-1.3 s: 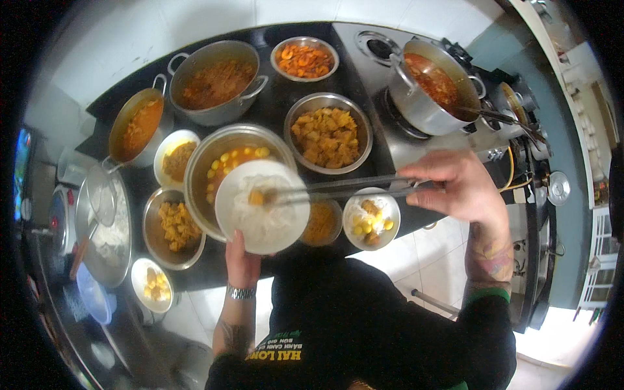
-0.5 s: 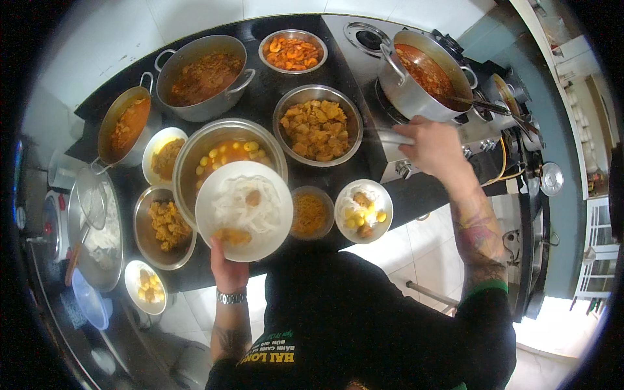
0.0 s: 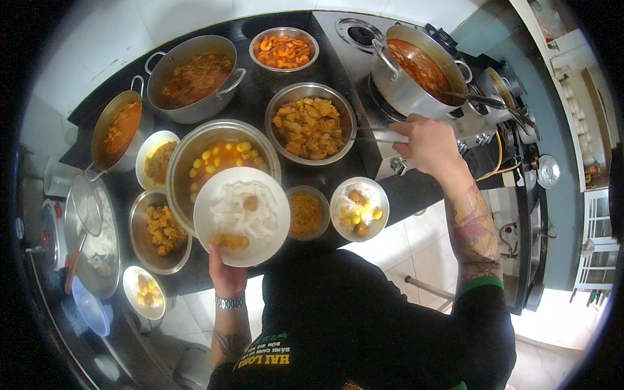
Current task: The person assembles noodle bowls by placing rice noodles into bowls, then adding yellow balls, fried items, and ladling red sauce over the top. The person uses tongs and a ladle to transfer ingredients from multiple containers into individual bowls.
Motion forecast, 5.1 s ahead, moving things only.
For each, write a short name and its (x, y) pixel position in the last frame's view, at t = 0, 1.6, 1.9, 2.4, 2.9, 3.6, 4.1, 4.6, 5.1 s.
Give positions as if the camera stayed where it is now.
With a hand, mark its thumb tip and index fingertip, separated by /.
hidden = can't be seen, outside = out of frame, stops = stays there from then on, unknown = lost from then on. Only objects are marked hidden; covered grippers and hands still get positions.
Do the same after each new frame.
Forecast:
white bowl of rice noodles: (242, 216) (257, 219) (257, 220) (256, 220) stops
metal tongs with black grips: (371, 135) (358, 118) (356, 107) (354, 114) (331, 122) (332, 126) (330, 134) (348, 105) (340, 120)
long fried piece: (231, 241) (244, 243) (244, 245) stops
left hand: (208, 243)/(222, 223) (225, 245)/(239, 227) (224, 246)/(237, 227) (224, 246)/(236, 227) (225, 247)/(239, 229) (222, 245)/(233, 227) (218, 248)/(232, 228) (219, 246)/(231, 228) (223, 249)/(236, 230)
right hand: (399, 148)/(394, 128) (386, 119)/(388, 120) (384, 112)/(384, 111) (381, 119)/(381, 116) (364, 130)/(360, 115) (353, 139)/(350, 123) (355, 142)/(355, 132) (369, 120)/(368, 103) (366, 130)/(365, 121)

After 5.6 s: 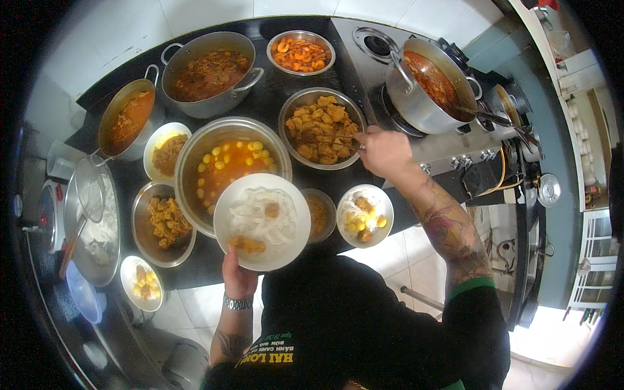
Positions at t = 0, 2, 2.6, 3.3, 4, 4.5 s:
white bowl of rice noodles: (262, 222) (190, 267) (189, 257) (198, 237) (212, 231) (217, 231)
metal tongs with black grips: (339, 140) (268, 187) (271, 176) (249, 196) (255, 203) (263, 196)
long fried piece: (248, 245) (191, 293) (189, 283) (197, 263) (208, 257) (212, 257)
round fried piece: hidden (209, 270) (209, 259) (221, 240) (239, 233) (244, 233)
yellow quail egg: hidden hidden hidden (195, 223) (238, 251) (248, 252)
yellow quail egg: hidden hidden hidden (197, 206) (210, 229) (216, 230)
left hand: (228, 246)/(241, 227) (171, 302)/(175, 281) (168, 291)/(175, 271) (173, 268)/(187, 247) (184, 263)/(194, 238) (189, 261)/(199, 238)
right hand: (363, 153)/(363, 138) (296, 194)/(285, 178) (296, 181)/(290, 166) (316, 202)/(302, 177) (324, 212)/(307, 184) (328, 200)/(313, 177)

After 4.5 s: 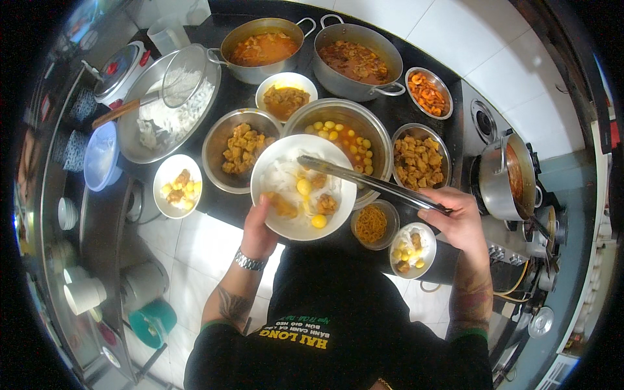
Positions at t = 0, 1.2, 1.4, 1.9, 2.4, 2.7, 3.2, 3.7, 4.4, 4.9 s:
white bowl of rice noodles: (303, 187) (266, 187) (267, 186) (292, 180) (294, 179) (273, 183) (273, 181) (280, 184) (342, 209) (456, 254)
metal tongs with black grips: (372, 183) (375, 161) (382, 159) (346, 189) (348, 192) (387, 166) (375, 169) (395, 169) (430, 205) hidden
long fried piece: (282, 206) (249, 208) (250, 207) (273, 201) (274, 198) (254, 204) (255, 203) (259, 203) (313, 218) (443, 267)
round fried piece: (327, 204) (291, 199) (292, 197) (317, 197) (319, 194) (298, 196) (298, 192) (303, 199) (353, 233) (458, 271)
yellow quail egg: (319, 221) (286, 216) (286, 214) (310, 211) (312, 210) (292, 213) (293, 209) (297, 216) (340, 247) (450, 284)
yellow quail egg: (303, 186) (267, 186) (268, 185) (290, 186) (300, 201) (280, 204) (282, 201) (286, 207) (336, 233) (450, 274)
left hand: (262, 196)/(278, 183) (223, 201)/(240, 187) (228, 199)/(244, 185) (252, 191)/(271, 178) (248, 186)/(268, 175) (230, 194)/(247, 181) (233, 195)/(251, 183) (238, 197)/(254, 182) (297, 203)/(317, 187) (446, 257)/(449, 238)
right hand: (422, 215)/(421, 193) (393, 180)/(396, 167) (404, 182)/(409, 169) (400, 222)/(400, 196) (399, 218)/(399, 192) (412, 189)/(417, 172) (417, 206)/(421, 183) (421, 215)/(431, 190) (465, 224)/(465, 222) (531, 220)/(529, 213)

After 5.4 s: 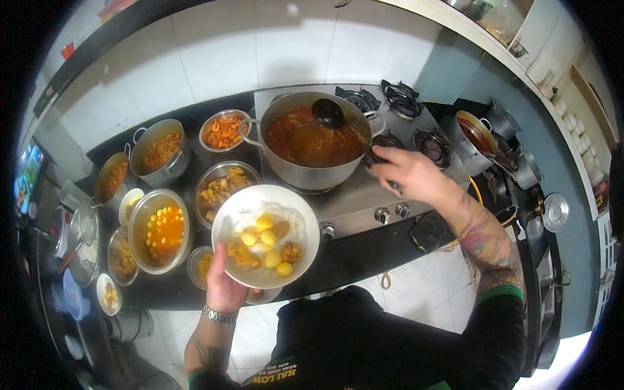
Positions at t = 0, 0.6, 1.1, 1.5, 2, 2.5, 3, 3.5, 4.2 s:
white bowl of rice noodles: (265, 236) (278, 199) (291, 159) (295, 159) (282, 169) (267, 179) (279, 163) (298, 151) (306, 188)
metal ladle with black handle: (361, 139) (386, 124) (407, 95) (384, 118) (386, 110) (372, 131) (397, 102) (389, 117) (392, 156)
long fried piece: (244, 256) (258, 221) (273, 177) (277, 178) (265, 193) (251, 202) (263, 184) (281, 166) (288, 208)
round fried piece: (291, 253) (305, 212) (318, 168) (324, 165) (312, 178) (295, 188) (306, 171) (328, 157) (336, 194)
yellow quail egg: (284, 269) (299, 227) (314, 181) (322, 181) (310, 195) (292, 205) (304, 186) (324, 170) (333, 214)
yellow quail egg: (272, 259) (287, 220) (301, 175) (308, 175) (295, 188) (278, 198) (291, 180) (311, 166) (319, 205)
left hand: (213, 242)/(243, 231) (230, 203)/(264, 197) (249, 158)/(275, 158) (244, 160)/(278, 159) (236, 177)/(268, 172) (218, 186)/(254, 180) (236, 166)/(266, 164) (255, 149)/(284, 151) (257, 195)/(286, 187)
right hand: (382, 178)/(377, 171) (406, 118)/(406, 114) (446, 87)/(444, 81) (440, 147)/(447, 135) (431, 145)/(435, 134) (389, 136)/(390, 131) (434, 94)/(433, 90) (449, 113)/(450, 102) (473, 181)/(477, 160)

